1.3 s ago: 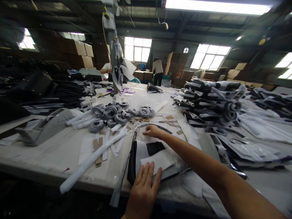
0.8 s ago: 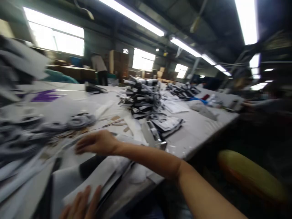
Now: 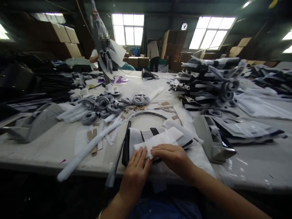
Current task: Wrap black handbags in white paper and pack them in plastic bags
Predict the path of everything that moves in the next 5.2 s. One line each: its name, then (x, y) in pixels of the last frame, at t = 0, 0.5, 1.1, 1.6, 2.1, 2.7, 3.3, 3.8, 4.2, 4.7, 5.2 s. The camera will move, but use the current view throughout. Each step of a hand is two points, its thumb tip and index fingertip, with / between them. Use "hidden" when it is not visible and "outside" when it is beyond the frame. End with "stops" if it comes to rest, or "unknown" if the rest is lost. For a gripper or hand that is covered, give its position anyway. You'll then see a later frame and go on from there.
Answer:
right hand: (159, 154)/(152, 154) (163, 167)/(154, 164) (165, 185)/(156, 181) (170, 182)/(160, 180) (169, 182)/(160, 180) (167, 153)/(154, 149) (157, 147)/(156, 151) (156, 143)/(156, 143) (159, 142)/(157, 141) (222, 134)/(222, 140) (272, 148)/(251, 149)

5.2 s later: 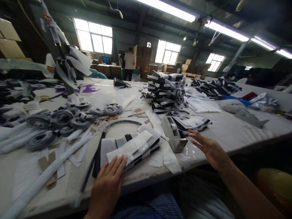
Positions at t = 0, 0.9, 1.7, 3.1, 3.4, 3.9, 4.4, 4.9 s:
piece of clear tape: hidden (186, 148) (170, 150) (124, 145) (129, 151) (125, 157) stops
right hand: (197, 133)/(190, 136) (187, 151)/(186, 153) (171, 155)/(170, 155) (125, 149)/(125, 144) (131, 156)/(134, 151) (126, 157)/(128, 152) unknown

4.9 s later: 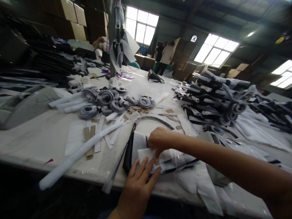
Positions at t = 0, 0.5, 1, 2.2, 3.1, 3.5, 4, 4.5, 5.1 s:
black handbag wrapped in white paper: (157, 155) (160, 156) (158, 156) (163, 156) (162, 152) (165, 172) (176, 195) (184, 214) (190, 198)
piece of clear tape: (155, 158) (155, 152) (154, 152) (156, 153) hidden hidden hidden hidden hidden
left hand: (150, 178)/(162, 169) (151, 177)/(161, 168) (149, 176)/(162, 169) (150, 182)/(164, 178) (136, 150)/(122, 127) (129, 139)/(131, 120) (171, 154)/(164, 155) (190, 159)/(180, 153) (182, 150)/(171, 131)
right hand: (155, 161)/(156, 148) (150, 141)/(153, 140) (150, 156)/(147, 134) (152, 142)/(148, 136) (192, 137)/(193, 122) (198, 126)/(176, 114) (225, 88)/(190, 84) (225, 95)/(195, 86) (230, 90)/(211, 84)

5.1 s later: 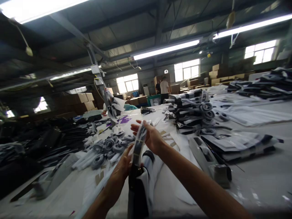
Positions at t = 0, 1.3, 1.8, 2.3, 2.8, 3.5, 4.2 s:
black handbag wrapped in white paper: (142, 181) hidden hidden hidden (142, 183) (146, 185) (130, 174)
coiled strap in white wrapping: hidden (137, 134) (140, 134) (135, 163) (137, 136) (143, 140) (136, 138)
left hand: (127, 155)/(134, 149) (135, 133)/(134, 131) (139, 132)/(138, 130) (132, 150)/(134, 157) (137, 138)/(141, 135) (133, 139)/(131, 131) (125, 141)/(124, 131)

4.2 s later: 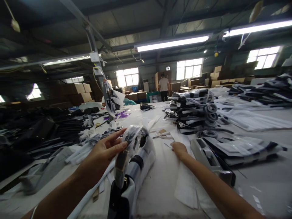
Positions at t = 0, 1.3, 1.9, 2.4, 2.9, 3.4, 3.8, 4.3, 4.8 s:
black handbag wrapped in white paper: (133, 179) (129, 186) (129, 193) (126, 202) (123, 200) (121, 203) (124, 205) (119, 209) (126, 199)
coiled strap in white wrapping: (139, 137) (135, 138) (137, 141) (136, 144) (139, 141) (138, 141) (142, 139) (140, 141) (140, 141)
small brown cardboard strip: (169, 145) (161, 142) (144, 150) (142, 159) (133, 146) (126, 138) (134, 147) (131, 151) hidden
left hand: (129, 141)/(127, 129) (127, 142)/(124, 131) (133, 146)/(132, 134) (134, 150)/(136, 135) (134, 147)/(116, 124) (134, 150)/(126, 129) (139, 153)/(135, 145) (130, 149)/(131, 148) (130, 160)/(133, 143)
right hand: (168, 146)/(170, 143) (164, 146)/(167, 151) (145, 150)/(144, 156) (141, 145)/(133, 150) (135, 140)/(135, 147) (141, 154)/(135, 147) (138, 149)/(138, 149) (134, 153)/(135, 153) (133, 152)/(136, 156)

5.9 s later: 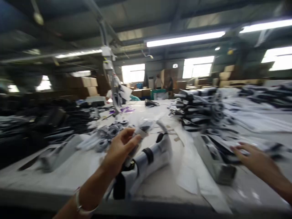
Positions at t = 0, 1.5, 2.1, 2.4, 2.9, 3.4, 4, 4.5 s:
black handbag wrapped in white paper: (142, 165) (144, 165) (139, 170) (139, 171) (147, 167) (145, 174) (151, 159) (154, 155)
coiled strap in white wrapping: (142, 128) (143, 128) (151, 129) (151, 132) (155, 132) (160, 131) (144, 115) (165, 119)
piece of clear tape: hidden (230, 178) (151, 139) (148, 139) (153, 138) (152, 138) hidden hidden
left hand: (143, 136)/(139, 134) (142, 135)/(136, 132) (148, 140)/(143, 137) (149, 145)/(147, 141) (149, 140)/(148, 139) (154, 144)/(149, 138) (151, 175)/(138, 152) (139, 157)/(146, 153)
right hand: (228, 145)/(234, 153) (229, 178)/(230, 181) (150, 141)/(152, 147) (150, 142)/(155, 152) (155, 139)/(157, 146) (155, 133)/(156, 122) (145, 112)/(146, 113) (168, 129)/(169, 125)

